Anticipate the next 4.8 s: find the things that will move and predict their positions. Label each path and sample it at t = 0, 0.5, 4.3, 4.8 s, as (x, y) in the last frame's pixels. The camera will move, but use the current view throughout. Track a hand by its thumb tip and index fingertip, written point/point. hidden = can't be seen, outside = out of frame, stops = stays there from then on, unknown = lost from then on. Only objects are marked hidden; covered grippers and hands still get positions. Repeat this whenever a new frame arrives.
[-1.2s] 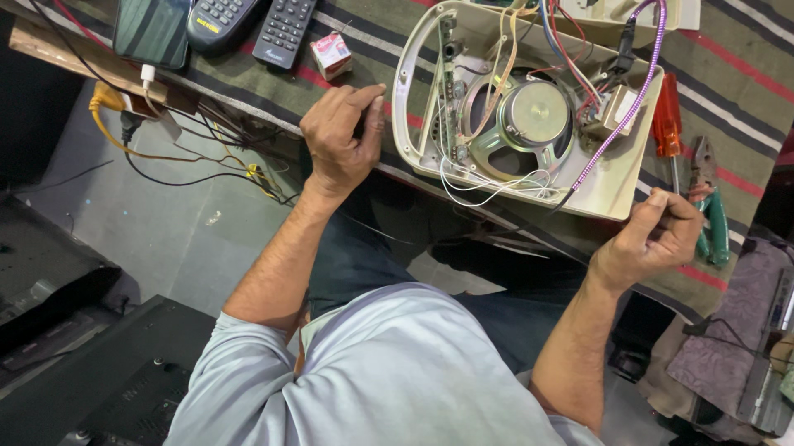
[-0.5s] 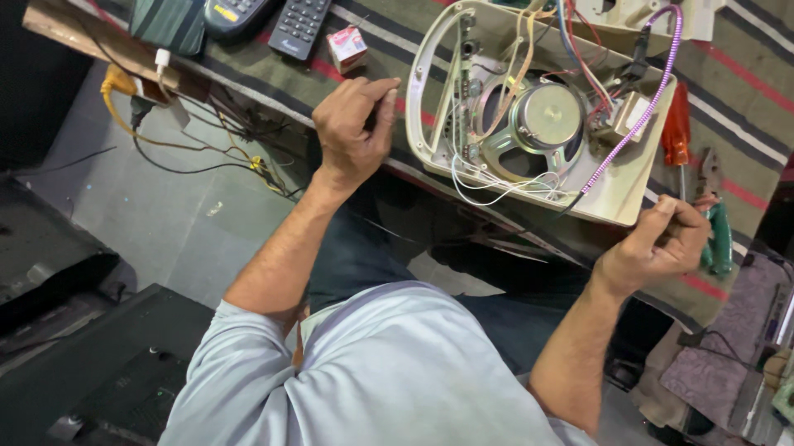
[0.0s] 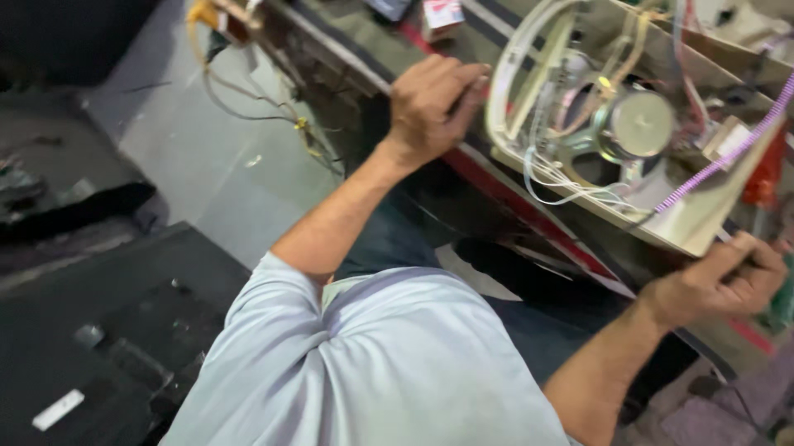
right hand: (747, 241)/(734, 247) (751, 240)/(733, 232) (694, 235)/(687, 239) (701, 230)/(693, 234)

